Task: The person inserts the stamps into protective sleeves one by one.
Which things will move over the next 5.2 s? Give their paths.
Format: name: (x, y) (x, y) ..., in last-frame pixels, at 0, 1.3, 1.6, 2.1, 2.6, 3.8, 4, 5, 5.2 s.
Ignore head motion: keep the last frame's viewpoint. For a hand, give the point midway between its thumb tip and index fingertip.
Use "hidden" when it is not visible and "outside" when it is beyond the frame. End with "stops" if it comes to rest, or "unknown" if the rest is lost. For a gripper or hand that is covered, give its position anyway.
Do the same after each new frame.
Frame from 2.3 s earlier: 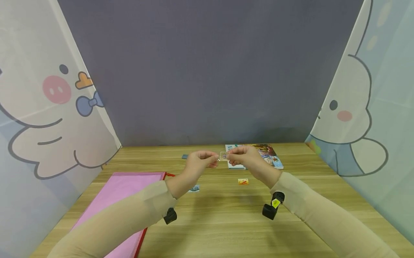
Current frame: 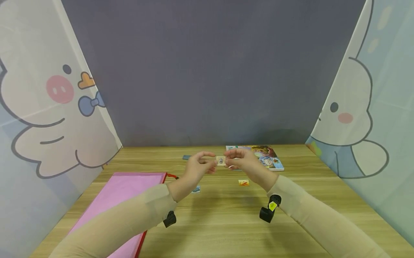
small beige stamp: (221, 161) (221, 171) (221, 174) (219, 178) (218, 181) (220, 186) stops
clear plastic sleeve: (221, 161) (220, 171) (220, 174) (219, 178) (218, 181) (219, 186) stops
left hand: (216, 160) (217, 172) (217, 173) (216, 180) (215, 184) (215, 190) (215, 190) (216, 187) (218, 185)
right hand: (224, 160) (224, 170) (224, 173) (223, 178) (221, 181) (222, 188) (222, 188) (229, 177) (234, 173)

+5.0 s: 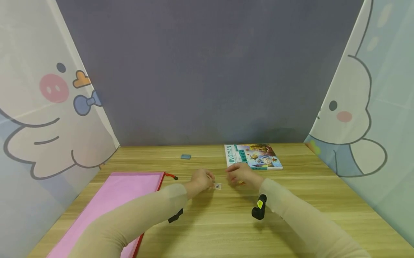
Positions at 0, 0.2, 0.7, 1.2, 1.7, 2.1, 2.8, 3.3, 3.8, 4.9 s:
yellow and orange stamp: (241, 182) (241, 182) (241, 182) (241, 182) (241, 182) (242, 182) (243, 182) (245, 177) (244, 172) (246, 158)
clear plastic sleeve: hidden hidden hidden hidden hidden hidden (249, 206) (246, 200) (244, 194) (231, 165)
left hand: (214, 187) (216, 185) (228, 187) (245, 200) (250, 208) (250, 210) (251, 212) (247, 208) (246, 199) (234, 171)
right hand: (228, 176) (232, 172) (242, 175) (246, 181) (246, 185) (246, 186) (247, 185) (249, 180) (248, 173) (249, 158)

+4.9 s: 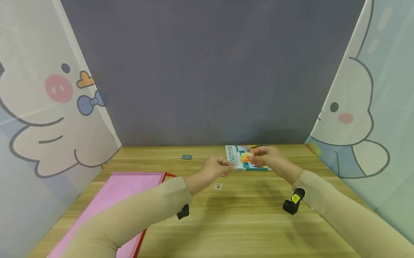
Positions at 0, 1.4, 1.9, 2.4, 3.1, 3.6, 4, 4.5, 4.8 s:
yellow and orange stamp: (247, 158) (236, 155) (236, 155) (235, 154) (233, 153) stops
clear plastic sleeve: (232, 166) (223, 154) (223, 153) (222, 153) (222, 153) (222, 155) stops
left hand: (235, 171) (226, 160) stops
right hand: (250, 159) (239, 155) (238, 156) (238, 154) (236, 154) (233, 156) stops

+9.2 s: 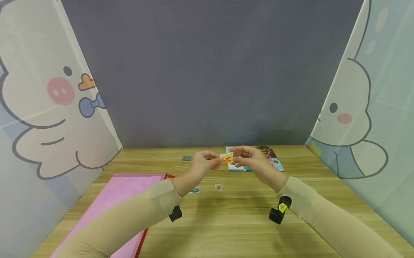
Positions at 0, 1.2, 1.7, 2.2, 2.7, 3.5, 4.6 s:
yellow and orange stamp: (226, 158) (232, 162) (236, 167) (240, 171) (243, 175) (246, 181) (247, 185)
clear plastic sleeve: (226, 158) (231, 162) (235, 167) (240, 171) (243, 175) (246, 181) (246, 185)
left hand: (222, 160) (227, 162) (231, 167) (237, 171) (240, 176) (242, 183) (244, 189)
right hand: (232, 156) (237, 161) (242, 166) (247, 169) (250, 175) (252, 182) (253, 186)

